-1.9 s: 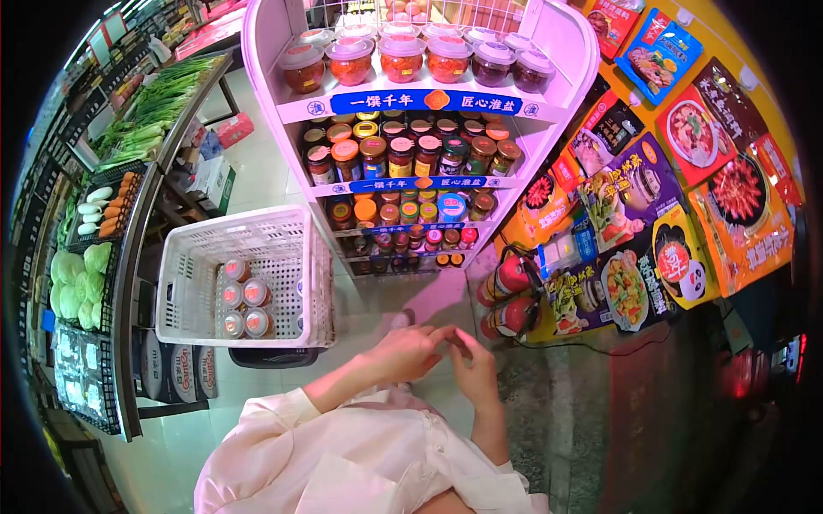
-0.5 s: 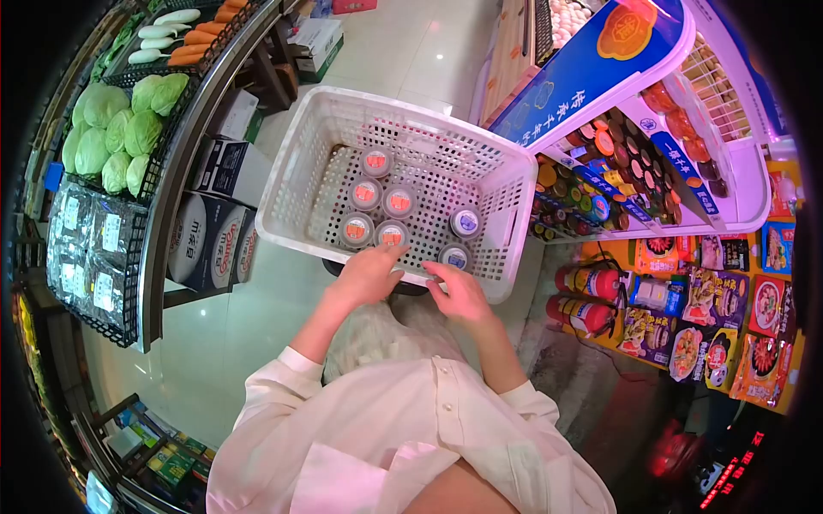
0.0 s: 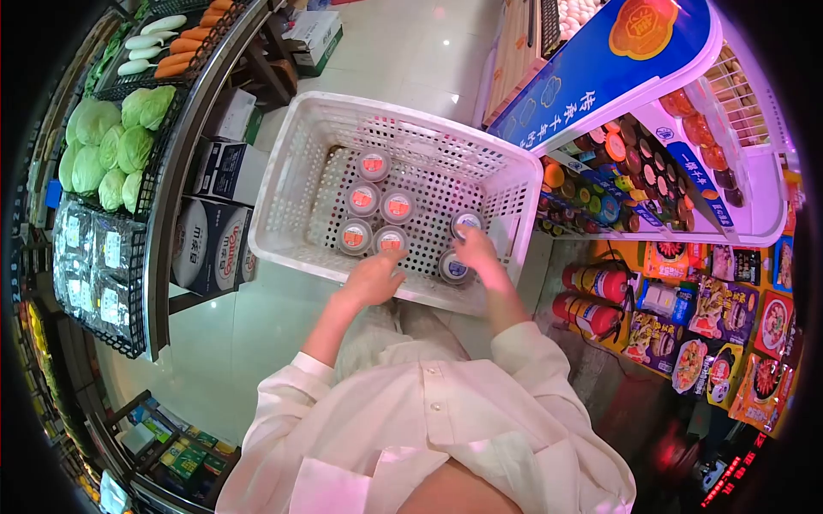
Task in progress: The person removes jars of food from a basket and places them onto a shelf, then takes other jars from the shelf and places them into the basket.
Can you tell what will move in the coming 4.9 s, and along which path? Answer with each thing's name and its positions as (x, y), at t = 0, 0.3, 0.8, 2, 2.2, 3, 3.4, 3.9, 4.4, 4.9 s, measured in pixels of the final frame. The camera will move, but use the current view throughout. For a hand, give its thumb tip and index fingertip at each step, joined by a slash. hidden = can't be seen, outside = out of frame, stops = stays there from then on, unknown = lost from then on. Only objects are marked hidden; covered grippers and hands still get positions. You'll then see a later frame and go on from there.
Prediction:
purple-label jar of dark food: (465, 224) (468, 224) (464, 229) (480, 281) (516, 289) (674, 341) (697, 349) (742, 311) (761, 261) (758, 223)
left hand: (401, 277)/(403, 251) (433, 275)/(436, 255) (434, 260)/(433, 244) (463, 270)/(471, 252) (500, 279)/(507, 259) (662, 356)/(676, 319) (685, 365)/(697, 330) (729, 321)/(746, 292) (749, 266)/(762, 241) (749, 231)/(754, 204)
right hand: (456, 242)/(457, 228) (471, 226)/(476, 213) (469, 219)/(471, 212) (519, 273)/(512, 258) (544, 319)/(547, 295) (666, 368)/(680, 340) (695, 374)/(700, 350) (740, 335)/(741, 314) (758, 279)/(761, 268) (758, 242)/(762, 229)

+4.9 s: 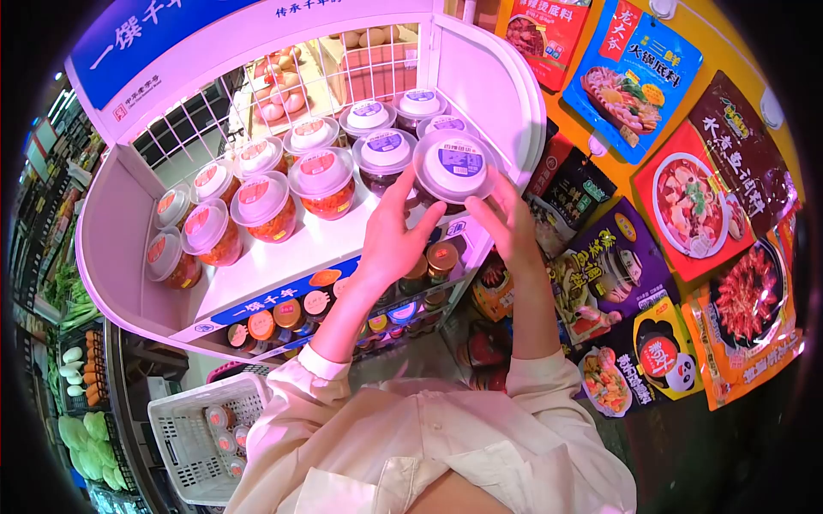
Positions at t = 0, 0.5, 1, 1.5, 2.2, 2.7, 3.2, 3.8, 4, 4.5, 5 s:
left hand: (443, 208)/(416, 161) (435, 214)/(413, 181) (440, 216)/(417, 185) (447, 215)/(422, 188) (457, 210)/(429, 185) (460, 208)/(419, 164) (460, 207)/(421, 162) (462, 206)/(417, 158) (462, 209)/(417, 160) (445, 213)/(403, 165) (443, 212)/(403, 168)
right hand: (468, 202)/(474, 161) (457, 202)/(459, 171) (465, 204)/(486, 164) (470, 203)/(484, 170) (479, 203)/(495, 174) (484, 199)/(495, 168) (431, 140)/(439, 127) (437, 151)/(437, 134) (453, 159)/(461, 138) (448, 171)/(454, 155) (461, 181)/(467, 160)

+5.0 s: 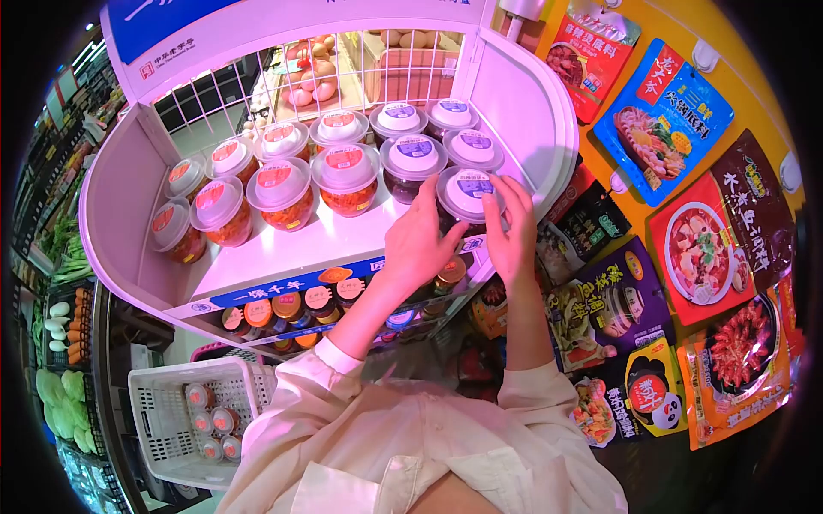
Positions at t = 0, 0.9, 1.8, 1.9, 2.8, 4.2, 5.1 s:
red-label jar of chopped chili: (199, 396) (199, 396) (199, 396) (199, 396) (199, 396) (210, 392) (188, 477)
left hand: (464, 226)/(431, 176) (420, 347)/(423, 328) outside outside (198, 506)/(191, 491) (187, 461)/(184, 451) (173, 483)/(172, 468)
right hand: (487, 199)/(495, 179) (428, 351)/(431, 331) (390, 509)/(386, 498) outside/(383, 506) (203, 494)/(200, 485) (212, 391)/(214, 384) (195, 482)/(192, 466)

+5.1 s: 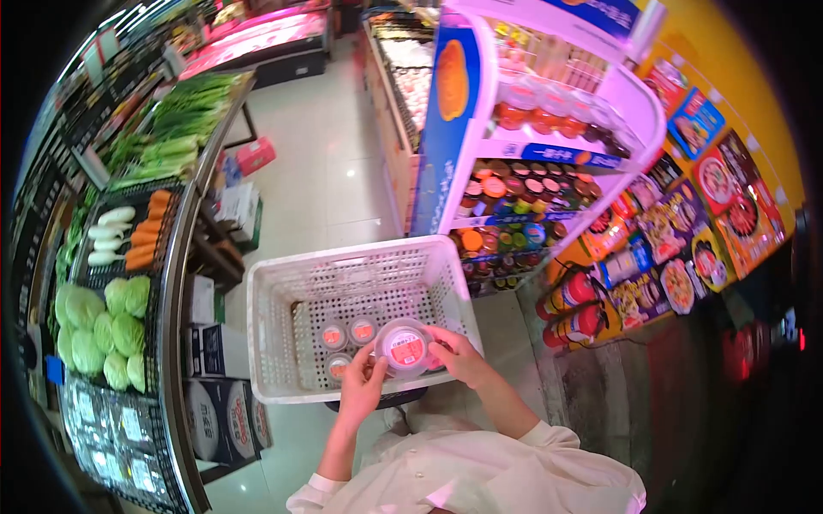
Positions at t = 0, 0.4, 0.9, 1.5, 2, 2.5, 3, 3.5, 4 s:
red-label jar of chopped chili: (405, 350) (482, 348) (583, 294) (639, 230) (636, 142) (619, 127) (610, 132) (609, 133) (622, 133)
left hand: (384, 360)/(379, 342) (457, 353)/(457, 337) (567, 298)/(563, 284) (625, 230)/(621, 220) (625, 136)/(621, 132) (608, 122)/(604, 120) (603, 134)/(593, 132) (598, 138)/(585, 130) (613, 175)/(611, 163)
right hand: (429, 346)/(419, 328) (504, 349)/(495, 331) (596, 299)/(587, 283) (646, 243)/(640, 228) (645, 155)/(640, 145) (630, 137)/(626, 131) (620, 143)/(617, 137) (619, 143)/(617, 138) (621, 186)/(617, 176)

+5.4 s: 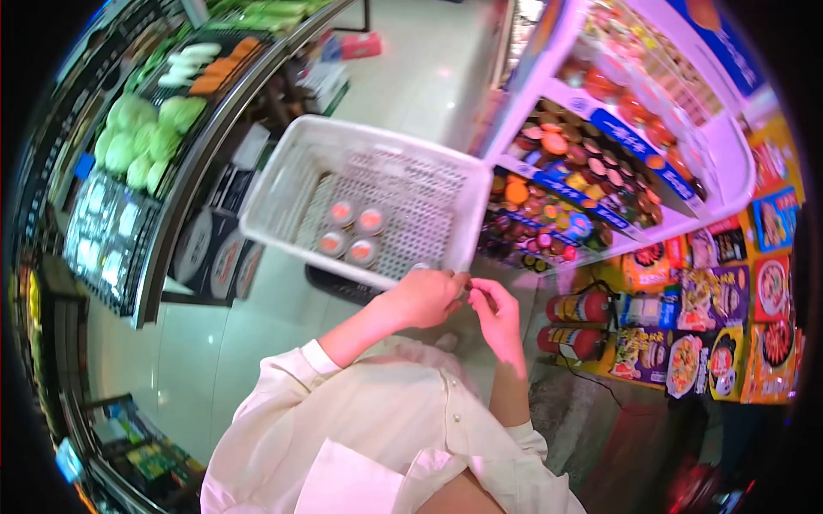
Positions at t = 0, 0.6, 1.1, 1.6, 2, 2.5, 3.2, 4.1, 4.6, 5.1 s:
red-label jar of chopped chili: (332, 243) (332, 243) (332, 243) (332, 243) (329, 240) (330, 211) (426, 306) (631, 304) (697, 211) (688, 133)
left hand: (456, 306)/(463, 276) (308, 266)/(312, 249) (315, 234)/(317, 225) (319, 237)/(320, 228) (310, 226)/(310, 214) (307, 209)/(312, 203) (398, 285)/(409, 280) (617, 296)/(614, 289) (690, 195)/(684, 191) (679, 117)/(674, 117)
right hand: (473, 292)/(470, 280) (331, 251)/(326, 240) (342, 231)/(342, 227) (346, 239)/(346, 239) (342, 238)/(342, 235) (355, 205)/(351, 202) (467, 310)/(464, 293) (631, 344)/(642, 318) (697, 252)/(707, 232) (694, 161)/(701, 151)

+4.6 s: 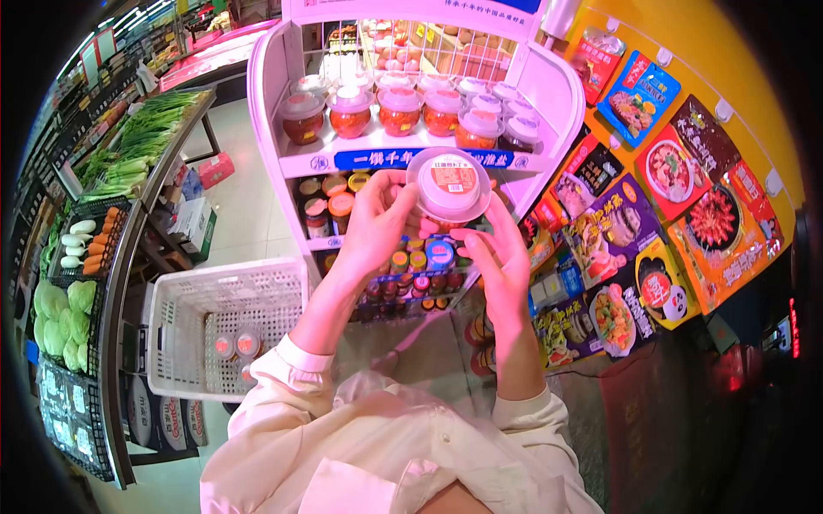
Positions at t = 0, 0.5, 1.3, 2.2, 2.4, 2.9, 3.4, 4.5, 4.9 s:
red-label jar of chopped chili: (447, 188) (436, 102) (433, 121) (435, 123) (433, 126) (433, 126) (433, 126) hidden hidden
left hand: (413, 182)/(415, 181) (411, 98)/(413, 100) (425, 126)/(413, 118) (432, 127)/(413, 125) (422, 136)/(409, 112) (427, 320)/(434, 293) (373, 410)/(377, 384) (173, 427)/(173, 412) (176, 385)/(177, 375)
right hand: (470, 235)/(490, 195) (448, 128)/(466, 108) (434, 148)/(455, 124) (431, 159)/(456, 130) (444, 175)/(467, 144) (446, 309)/(446, 286) (385, 395)/(383, 374) (187, 413)/(183, 401) (202, 353)/(202, 347)

